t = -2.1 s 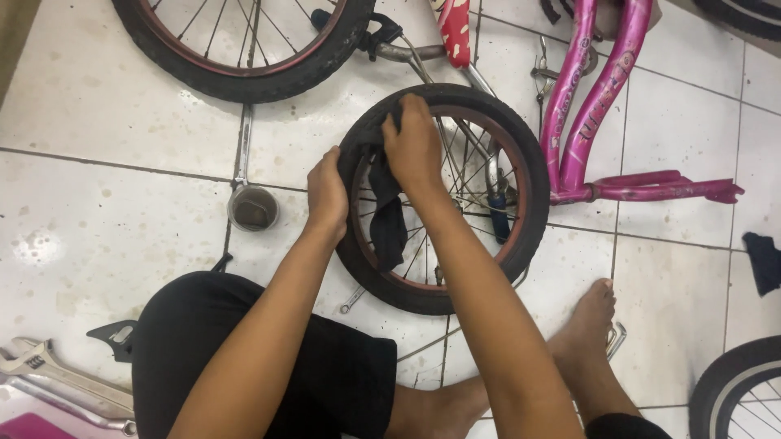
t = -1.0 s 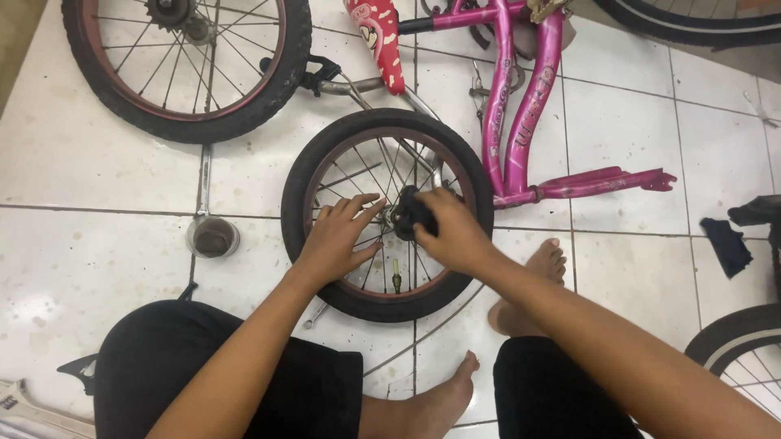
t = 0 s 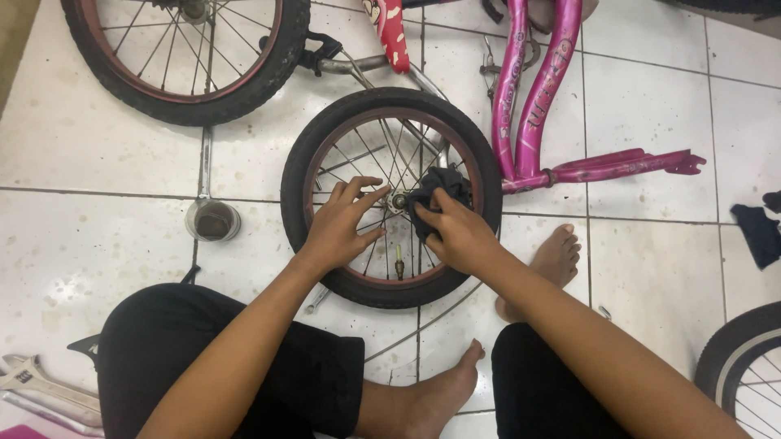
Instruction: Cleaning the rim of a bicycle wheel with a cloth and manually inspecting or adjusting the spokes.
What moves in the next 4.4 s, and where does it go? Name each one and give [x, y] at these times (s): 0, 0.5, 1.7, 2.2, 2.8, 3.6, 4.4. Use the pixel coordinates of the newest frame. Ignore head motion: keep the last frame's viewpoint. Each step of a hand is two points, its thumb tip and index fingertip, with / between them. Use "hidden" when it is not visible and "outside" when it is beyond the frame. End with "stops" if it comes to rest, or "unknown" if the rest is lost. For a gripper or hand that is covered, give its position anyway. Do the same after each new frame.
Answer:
black cleaning cloth: [439, 196] [436, 194] [425, 211] [431, 217] [432, 221] stops
left hand: [383, 235]/[390, 190] [383, 234]/[388, 191] [381, 237]/[384, 194] [388, 219]/[389, 197] [371, 192]/[366, 194] [386, 197]/[381, 199] [388, 211]/[385, 212]
right hand: [435, 235]/[417, 209] [431, 225]/[412, 194] [408, 250]/[396, 219] [438, 238]/[438, 218] [435, 243]/[433, 221] stops

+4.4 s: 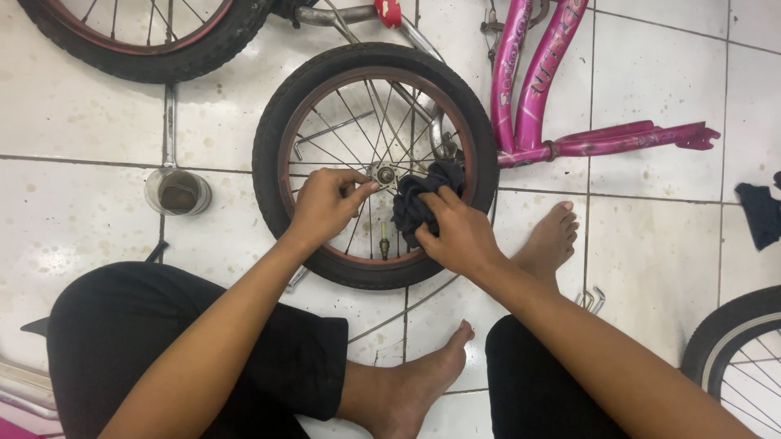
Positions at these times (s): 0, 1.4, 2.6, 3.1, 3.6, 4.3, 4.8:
black cleaning cloth: [422, 201] [410, 214] stops
left hand: [373, 185]/[370, 186] [376, 178]/[376, 175] [372, 182]/[370, 182] [372, 176]/[369, 177] [369, 173]/[367, 169] [369, 176]/[373, 168] [374, 171]/[378, 165]
right hand: [424, 225]/[421, 200] [397, 188]/[401, 160] [403, 165]/[397, 158] [384, 181]/[381, 164] [382, 159]/[383, 159] [412, 143]/[409, 146] [384, 169]/[373, 164]

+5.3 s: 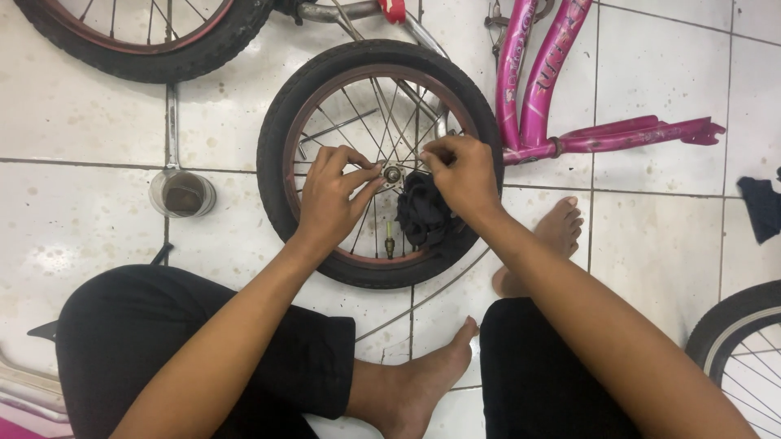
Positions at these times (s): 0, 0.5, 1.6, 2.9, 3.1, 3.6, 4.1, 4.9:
left hand: [380, 178]/[380, 172] [376, 173]/[374, 174] [381, 178]/[379, 177] [386, 186]/[384, 180] [382, 181]/[381, 180] [380, 178]/[377, 176] [380, 183]/[379, 144] [377, 171]/[375, 170]
right hand: [425, 156]/[422, 147] [397, 183]/[393, 166] [416, 152]/[412, 157] [402, 184]/[403, 166] [403, 176]/[402, 170] [404, 166]/[404, 171] [403, 155]/[399, 161] [407, 168]/[404, 141]

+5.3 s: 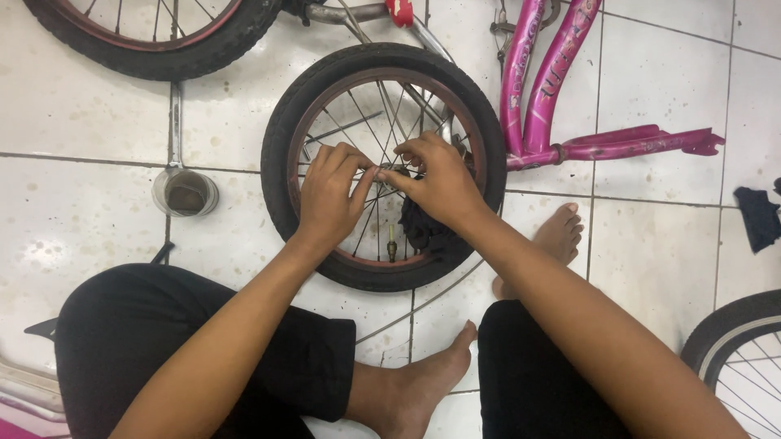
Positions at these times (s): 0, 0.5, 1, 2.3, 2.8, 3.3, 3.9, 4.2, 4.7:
left hand: [375, 168]/[371, 171] [384, 178]/[381, 164] [387, 176]/[386, 176] [380, 168]/[379, 171] [385, 171]/[383, 176] [383, 167]/[382, 172] [385, 178]/[382, 166] [384, 171]/[383, 173] [367, 151]/[368, 156]
right hand: [385, 173]/[397, 152] [407, 143]/[410, 150] [417, 174]/[408, 143] [409, 154]/[408, 152] [390, 177]/[389, 156] [389, 167]/[391, 170] [411, 149]/[408, 154] [418, 142]/[414, 146] [384, 174]/[381, 154]

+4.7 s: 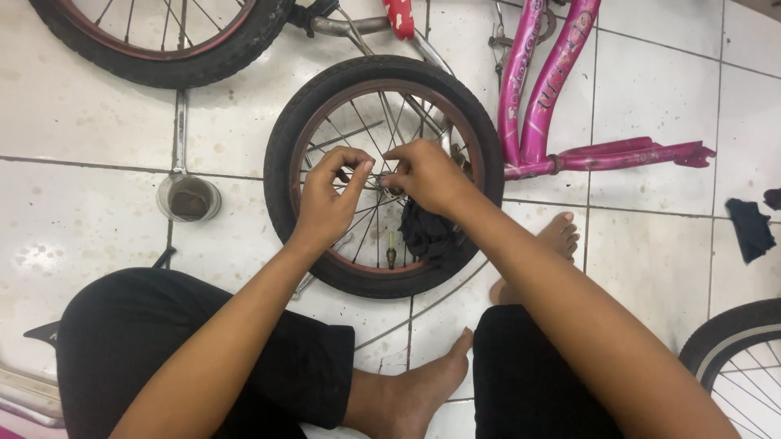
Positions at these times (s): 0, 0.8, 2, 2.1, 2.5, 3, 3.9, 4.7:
black cleaning cloth: [432, 232] [432, 232] [432, 232] [432, 232] [432, 232] [436, 229] [391, 119] [378, 119]
left hand: [371, 160]/[372, 165] [290, 105]/[291, 134] [31, 113]/outside [43, 111]/outside [114, 101]/[90, 66] [300, 155]/[293, 104] [290, 113]/[298, 130] [275, 112]/[301, 131]
right hand: [386, 183]/[383, 163] [341, 142]/[338, 131] [138, 113]/[98, 91] [161, 146]/[112, 89] [311, 109]/[245, 66] [413, 216]/[446, 195] [323, 114]/[315, 99] [321, 116]/[325, 96]

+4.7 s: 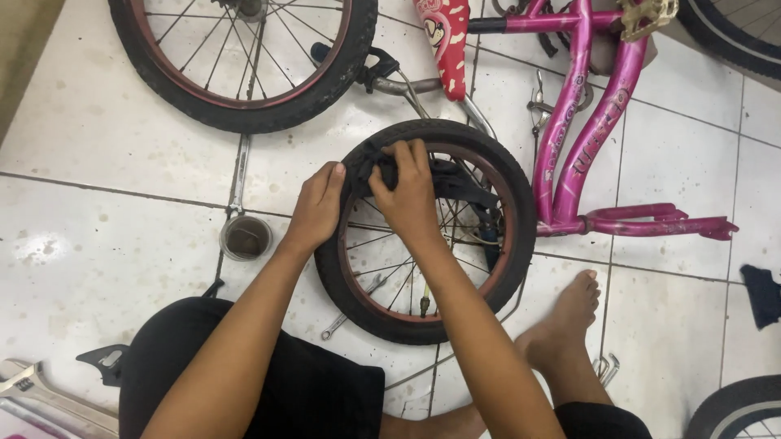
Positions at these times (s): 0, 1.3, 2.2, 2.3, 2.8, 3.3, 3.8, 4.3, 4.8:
black cleaning cloth: [427, 177] [436, 162] [427, 180] [410, 158] [396, 183] [410, 146] [445, 160] [415, 192] [402, 177]
right hand: [377, 171]/[384, 155] [463, 154]/[464, 140] [380, 178]/[374, 152] [416, 162]/[414, 137] [344, 193]/[341, 165] [415, 155]/[421, 131] [462, 155]/[470, 130] [365, 188]/[359, 160] [389, 180]/[382, 152]

